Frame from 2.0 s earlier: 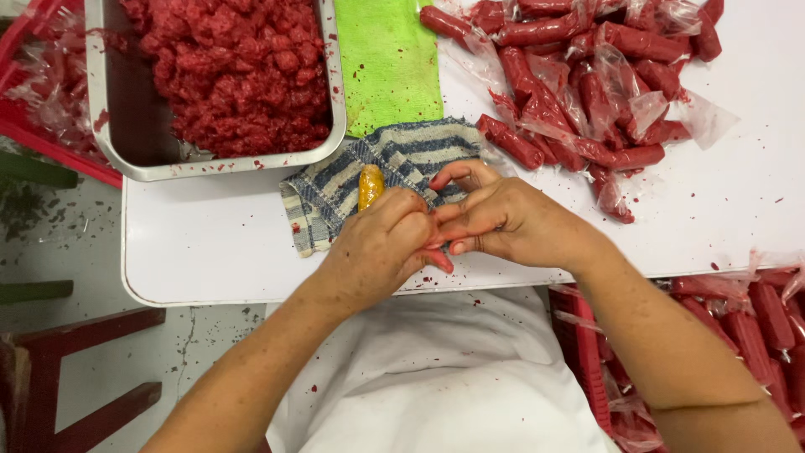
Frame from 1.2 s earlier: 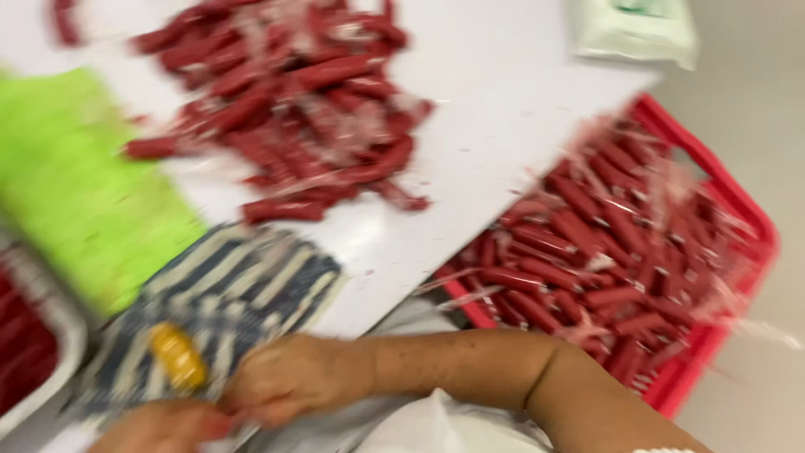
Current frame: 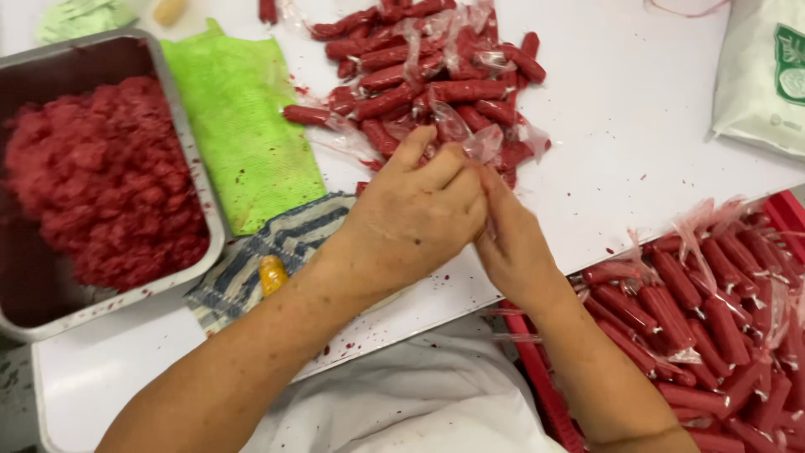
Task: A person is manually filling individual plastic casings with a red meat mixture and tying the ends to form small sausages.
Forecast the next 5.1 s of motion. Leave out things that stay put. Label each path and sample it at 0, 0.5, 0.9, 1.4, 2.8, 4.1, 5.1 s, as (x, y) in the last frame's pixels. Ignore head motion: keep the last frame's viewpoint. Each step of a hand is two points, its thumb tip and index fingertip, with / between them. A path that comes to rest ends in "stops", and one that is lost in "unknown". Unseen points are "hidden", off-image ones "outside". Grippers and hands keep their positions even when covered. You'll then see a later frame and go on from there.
yellow plastic-wrapped pricking tool: (273, 277) (273, 277) (273, 277) (273, 277) (304, 294) (222, 289) (222, 289)
red sausage in plastic casing: (488, 220) (391, 286) (378, 302) (381, 300) (370, 264) (365, 312) (346, 340)
left hand: (470, 185)/(474, 195) (406, 306)/(396, 276) (356, 247)/(362, 227) (271, 218)/(285, 216) (280, 302)/(296, 287) (355, 328)/(372, 316) (341, 346)/(312, 354)
right hand: (468, 215)/(473, 163) (419, 211)/(399, 227) (378, 261)/(377, 259) (377, 310)/(378, 320) (394, 227)/(400, 237) (394, 321)/(376, 279) (318, 318)/(336, 314)

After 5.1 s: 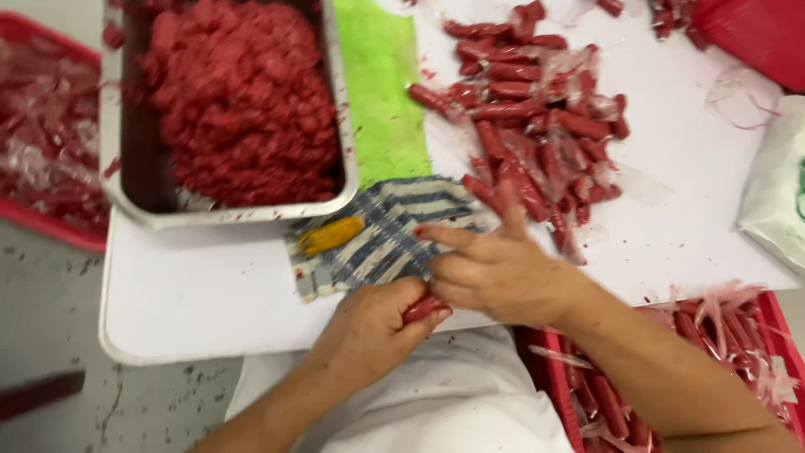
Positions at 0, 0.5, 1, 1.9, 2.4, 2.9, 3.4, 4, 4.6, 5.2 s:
yellow plastic-wrapped pricking tool: (331, 235) (331, 235) (331, 235) (331, 235) (331, 235) (331, 235) (331, 235) (331, 235) (358, 216) (408, 256)
red sausage in plastic casing: (423, 308) (368, 317) (314, 350) (484, 273) (483, 266) (455, 264) (476, 359) (421, 233) (459, 219) (454, 219)
left hand: (439, 311)/(408, 312) (384, 320)/(363, 333) (327, 340)/(335, 354) (494, 261)/(507, 244) (504, 253)/(508, 259) (371, 287)/(390, 252) (416, 322)/(425, 336) (424, 270)/(432, 292) (376, 245)/(364, 204) (413, 270)/(416, 248)
right hand: (448, 279)/(449, 281) (424, 262)/(432, 251) (331, 115)/(243, 83) (482, 272)/(467, 290) (488, 274)/(457, 270) (438, 273)/(437, 275) (483, 353)/(470, 361) (442, 278)/(441, 285) (465, 204)/(463, 202) (476, 196)/(476, 191)

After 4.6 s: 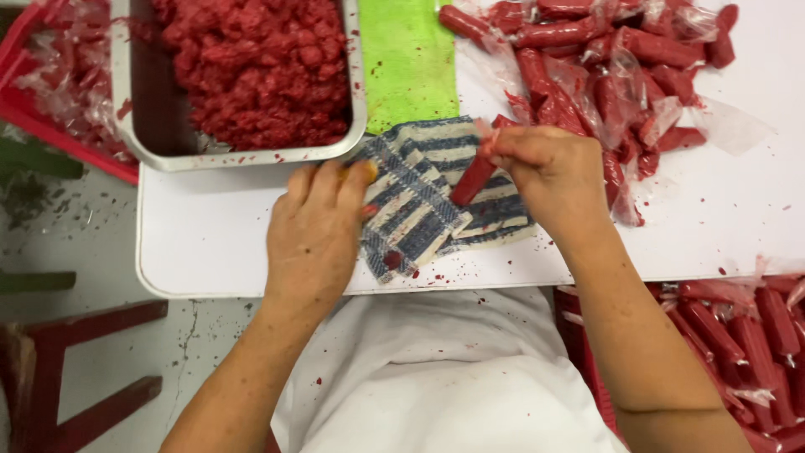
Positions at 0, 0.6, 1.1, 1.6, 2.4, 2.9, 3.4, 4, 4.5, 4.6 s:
yellow plastic-wrapped pricking tool: (365, 171) (421, 215) (473, 202) (461, 209) (444, 218) (365, 174) stops
red sausage in plastic casing: (477, 174) (479, 175) (480, 181) (485, 178) (490, 192) (482, 206) (469, 200) (449, 222) (692, 267) outside
left hand: (380, 203)/(365, 158) (421, 230)/(423, 206) (471, 225)/(483, 214) (478, 225)/(491, 221) (447, 230)/(452, 202) (496, 245)/(500, 170) (478, 242)/(468, 213) (453, 218)/(471, 220) (401, 180)/(415, 179) (382, 174)/(390, 179)
right hand: (485, 156)/(482, 154) (506, 148)/(506, 143) (511, 158)/(517, 156) (512, 160)/(517, 155) (516, 169)/(517, 162) (491, 217)/(478, 216) (469, 206)/(467, 192) (465, 228)/(447, 191) (697, 275)/(676, 260) outside

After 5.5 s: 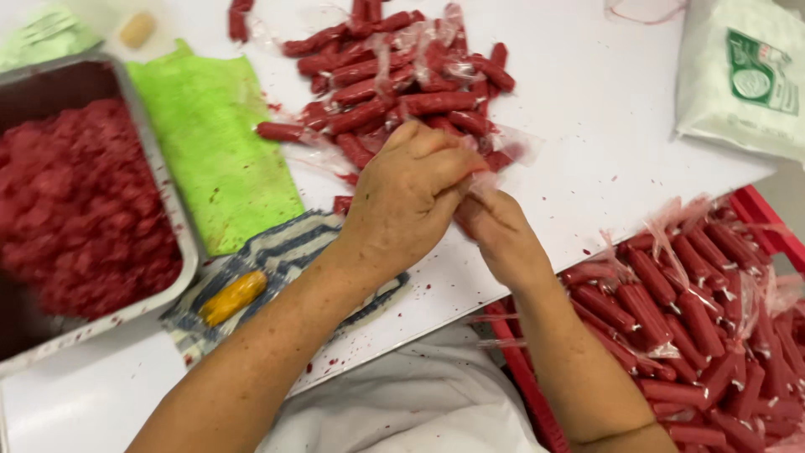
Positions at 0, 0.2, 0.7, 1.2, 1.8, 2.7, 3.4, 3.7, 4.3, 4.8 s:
red sausage in plastic casing: (463, 211) (389, 270) (416, 267) (339, 339) (314, 422) (326, 348) (334, 325) (332, 322) (322, 327) (322, 329)
left hand: (473, 179)/(480, 171) (420, 158)/(429, 160) (394, 246)/(393, 253) (317, 392)/(348, 410) (314, 383)/(331, 391) (346, 383)/(315, 333) (338, 357)/(325, 348) (318, 333)/(303, 322) (309, 347)/(295, 351) (307, 333)/(299, 328)
right hand: (454, 200)/(436, 198) (413, 225)/(400, 228) (404, 261)/(400, 271) (333, 393)/(332, 389) (350, 379)/(352, 371) (332, 337)/(324, 358) (325, 336)/(327, 318) (330, 335)/(330, 298) (314, 334)/(313, 318) (312, 331)/(307, 318)

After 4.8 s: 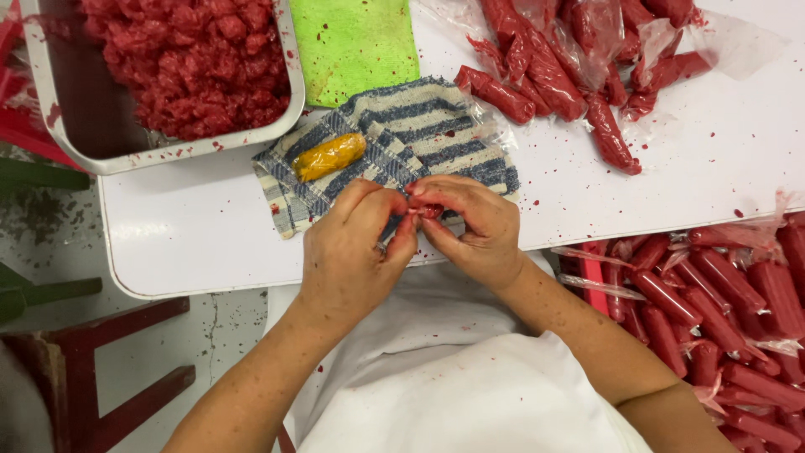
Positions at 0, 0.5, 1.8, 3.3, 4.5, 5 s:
red sausage in plastic casing: (428, 211) (408, 210) hidden hidden hidden hidden
red sausage in plastic casing: (679, 67) (679, 67) (679, 67) (466, 232) (387, 259) (326, 261)
left hand: (409, 212)/(404, 204) (402, 222)/(400, 221) (494, 215)/(516, 178) (477, 249)/(470, 248) (316, 272)/(309, 294) (231, 252)/(265, 279)
right hand: (413, 211)/(416, 195) (409, 212)/(405, 203) (693, 252)/(683, 217) (542, 235)/(463, 186) (316, 211)/(323, 198) (188, 195)/(90, 68)

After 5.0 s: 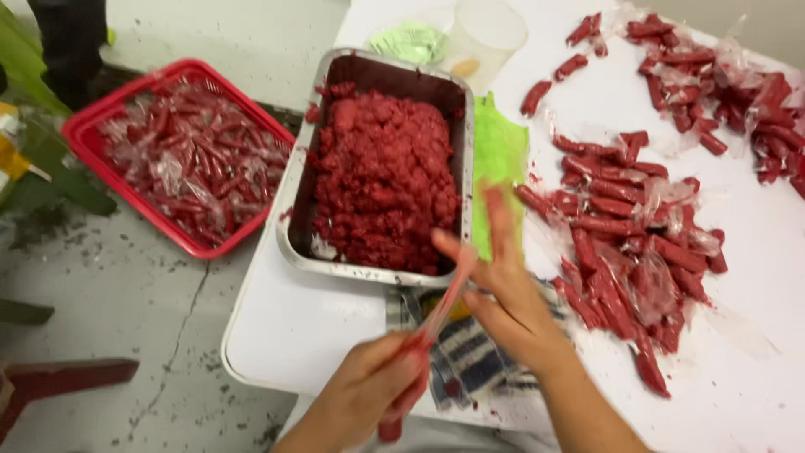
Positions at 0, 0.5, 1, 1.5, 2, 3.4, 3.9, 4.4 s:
red sausage in plastic casing: (405, 384) (513, 345) (544, 350) (496, 375) outside (491, 366) (457, 386) outside
left hand: (431, 367)/(427, 395) (585, 342)/(579, 369) (492, 381)/(502, 375) (475, 439)/outside (539, 427)/(541, 426) (542, 423)/(535, 389) (418, 392)/(437, 382) (531, 378)/(547, 364)
right hand: (447, 322)/(439, 234) (544, 354)/(528, 361) (552, 387)/(542, 388) (490, 434)/(484, 429) (587, 445)/(577, 444) (525, 376)/(534, 357) (538, 412)/(514, 377) outside

